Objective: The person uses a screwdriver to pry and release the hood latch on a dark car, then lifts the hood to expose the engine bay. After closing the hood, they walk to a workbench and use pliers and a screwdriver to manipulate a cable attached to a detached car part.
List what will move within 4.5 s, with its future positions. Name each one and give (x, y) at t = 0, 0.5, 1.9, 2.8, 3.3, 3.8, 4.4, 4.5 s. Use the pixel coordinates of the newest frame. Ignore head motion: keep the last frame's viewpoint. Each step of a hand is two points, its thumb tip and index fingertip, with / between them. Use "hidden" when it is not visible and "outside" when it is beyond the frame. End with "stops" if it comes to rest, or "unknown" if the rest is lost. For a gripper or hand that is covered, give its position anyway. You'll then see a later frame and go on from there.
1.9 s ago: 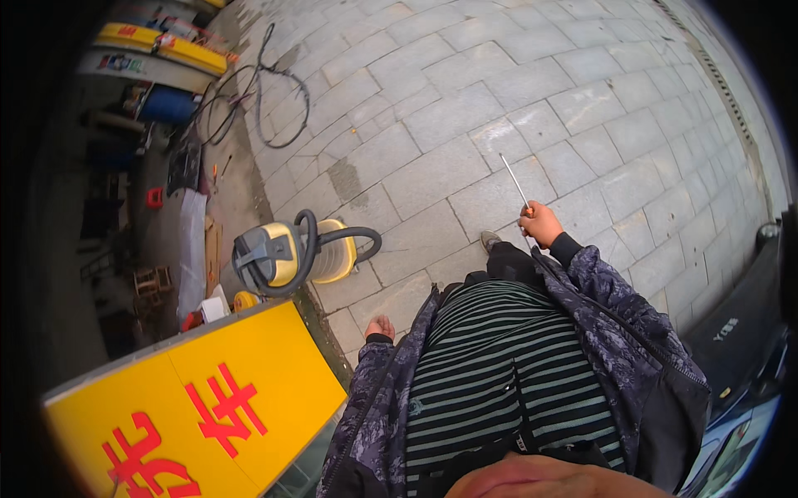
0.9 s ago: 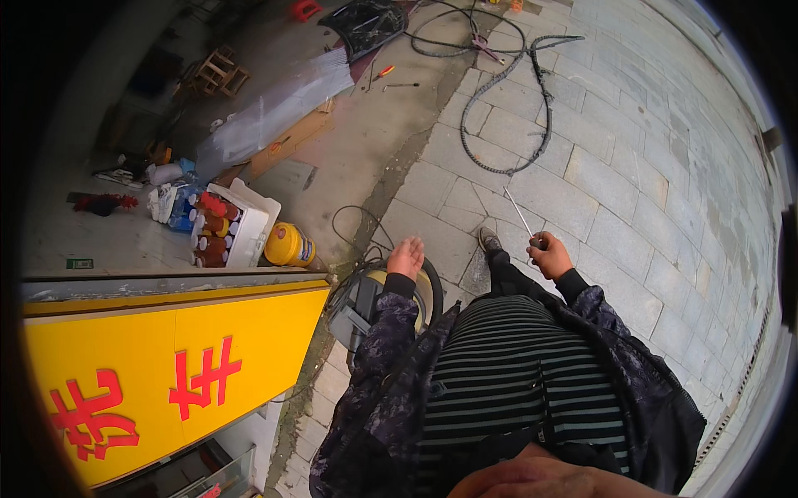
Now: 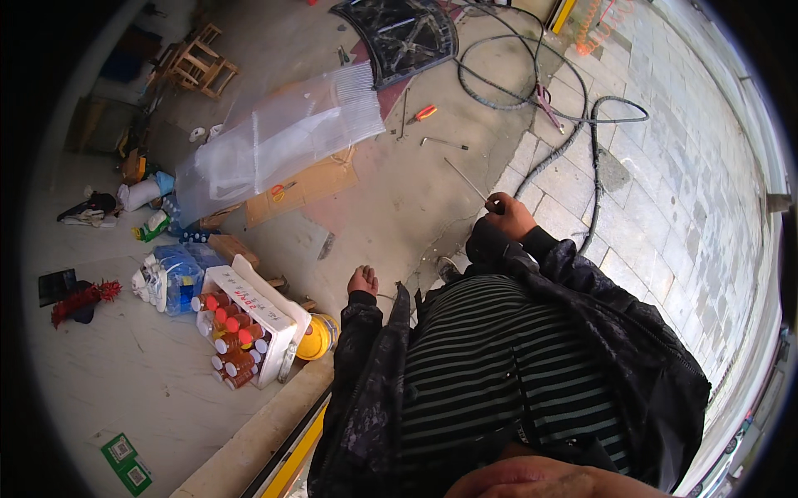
screwdriver with black, yellow and red handle: (483, 195) (425, 102) (358, 110) (406, 90) (367, 109) (382, 124) (416, 104) (416, 104)
left hand: (362, 267)/(365, 266) (331, 201)/(336, 201) (301, 138)/(305, 143) (334, 111)/(339, 116) (309, 124)/(314, 128) (337, 139)/(344, 144) (375, 101)/(379, 106) (374, 102)/(377, 106)
right hand: (491, 216)/(494, 203) (431, 120)/(436, 113) (354, 128)/(365, 129) (403, 104)/(413, 112) (363, 125)/(376, 129) (381, 135)/(388, 143) (419, 115)/(424, 109) (419, 116)/(424, 109)

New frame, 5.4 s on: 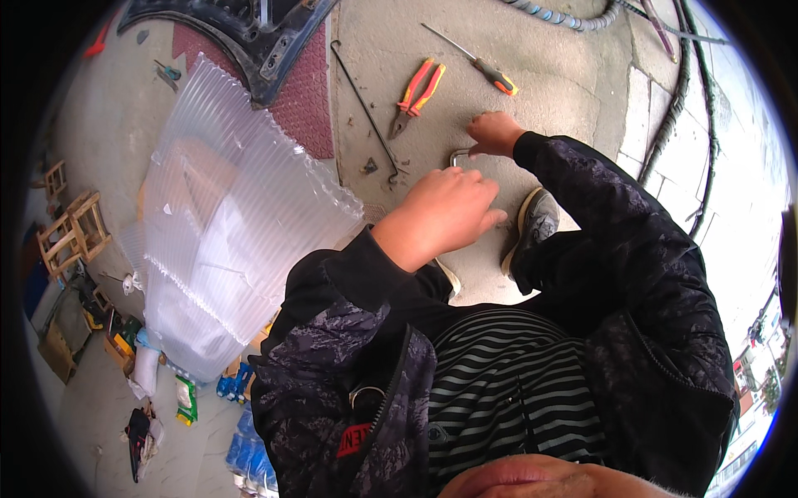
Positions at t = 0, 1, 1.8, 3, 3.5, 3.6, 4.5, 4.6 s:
L-shaped steel socket wrench: (466, 152) (494, 120) (625, 129) (671, 138) (761, 213) (635, 207) (493, 104) (496, 100)
small dark mounting bracket: (369, 166) (369, 166) (370, 166) (366, 97) (355, 103) (351, 120) hidden hidden
left hand: (492, 215)/(478, 197) (373, 111)/(365, 113) (365, 165)/(359, 154) (372, 108)/(355, 98) (362, 112)/(352, 101) (354, 124)/(345, 115) (390, 149)/(373, 153) (389, 147)/(373, 152)
right hand: (477, 145)/(481, 135) (510, 127)/(504, 124) (686, 113)/(653, 108) (652, 119)/(628, 111) (524, 126)/(536, 127) (494, 141)/(510, 145) (479, 116)/(486, 118) (481, 115)/(491, 115)

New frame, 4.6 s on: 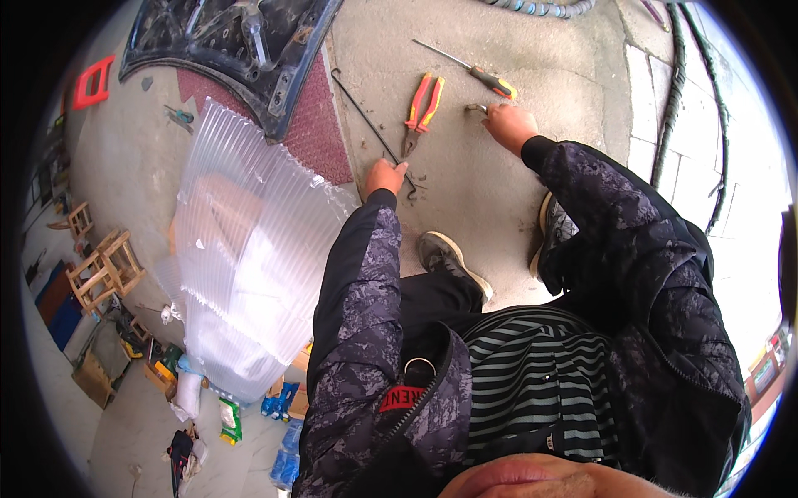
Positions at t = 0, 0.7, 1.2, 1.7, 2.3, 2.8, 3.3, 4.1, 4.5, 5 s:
L-shaped steel socket wrench: (487, 111) (534, 150) stops
thin black hooked hood prop rod: (373, 129) (384, 133) (423, 127) (439, 64) (482, 1) outside (438, 44) (437, 61) (434, 65) (433, 68)
small dark mounting bracket: hidden (402, 171) (433, 181) (475, 164) (413, 105) (329, 43) (260, 41) (236, 39) (242, 42) (254, 43)
left hand: (406, 164)/(391, 170) (404, 153)/(404, 159) (435, 156)/(437, 157) (460, 123)/(471, 134) (500, 127)/(508, 108) (349, 54)/(329, 31) (273, 47)/(275, 26) (264, 50)/(268, 23) (266, 50)/(275, 27) (268, 53)/(277, 31)
right hand: (488, 121)/(498, 119) (455, 130)/(470, 124) (406, 125)/(422, 145) (426, 82)/(425, 89) (484, 17)/(471, 37) (500, 47)/(506, 67) (498, 81)/(503, 88) (492, 92)/(502, 103) (486, 95)/(498, 106) (483, 96)/(497, 107)

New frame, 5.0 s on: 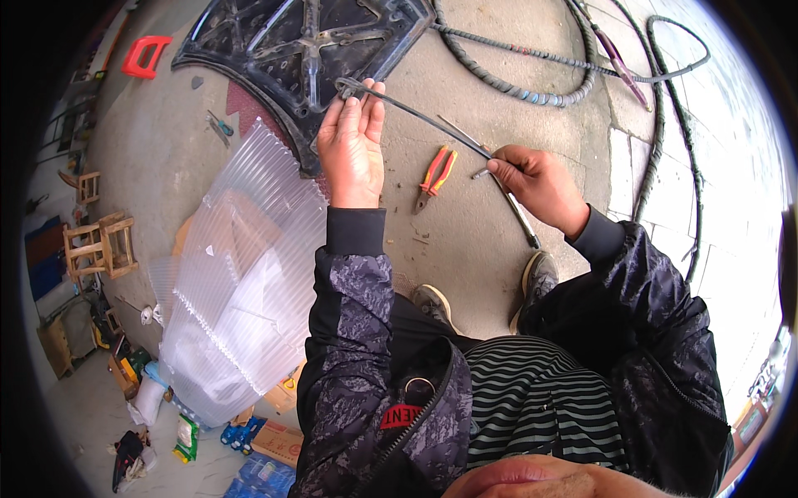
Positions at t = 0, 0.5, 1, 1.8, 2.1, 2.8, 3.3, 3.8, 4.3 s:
thin black hooked hood prop rod: (465, 141) (456, 154) (466, 148) (461, 165) (501, 143) (533, 76) (482, 64) (370, 62) (347, 37)
small dark mounting bracket: (350, 88) (345, 90) (345, 104) (367, 110) (390, 124) (459, 178) (447, 168) (391, 138) (379, 121)
left hand: (351, 99)/(360, 85) (345, 97)/(347, 79) (334, 103)/(336, 88) (379, 120)/(365, 101) (396, 132)/(391, 117) (454, 180)/(466, 167) (440, 171)/(449, 163) (383, 141)/(387, 135) (369, 128)/(374, 117)
right hand: (491, 165)/(499, 175) (481, 185)/(491, 202) (500, 179)/(505, 186) (489, 176)/(459, 171) (523, 135)/(475, 133) (539, 60)/(535, 78) (468, 85)/(464, 87) (364, 75)/(367, 82) (348, 59)/(352, 67)

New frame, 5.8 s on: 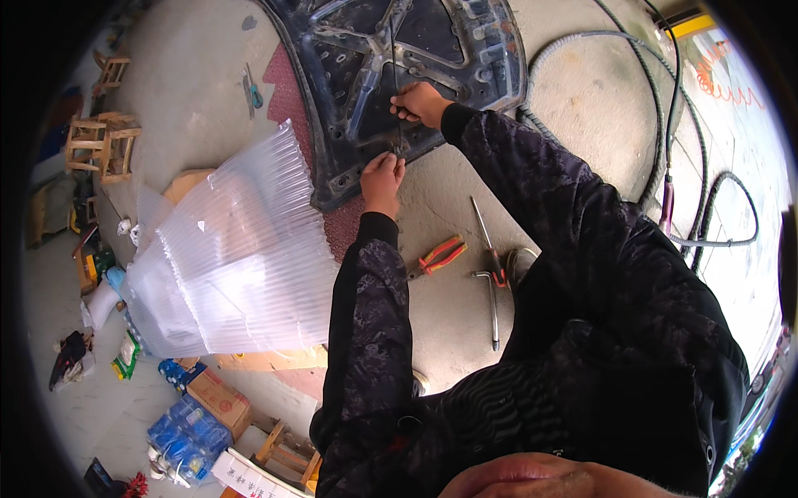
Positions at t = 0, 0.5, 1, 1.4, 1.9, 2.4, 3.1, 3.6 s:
thin black hooked hood prop rod: (395, 80) (394, 77) (394, 79) (393, 79) (395, 78) (397, 75) outside hidden
left hand: (391, 154)/(393, 151) (394, 152)/(394, 156) (411, 151)/(384, 152) (410, 152)/(388, 154) (411, 155)/(386, 152) (381, 227)/(373, 215) (403, 478)/(399, 465) outside
right hand: (390, 98)/(391, 105) (386, 95)/(386, 102) (387, 98)/(388, 104) (387, 98)/(389, 102) (390, 98)/(391, 104) (399, 83)/(405, 95) (427, 294)/(431, 295) outside

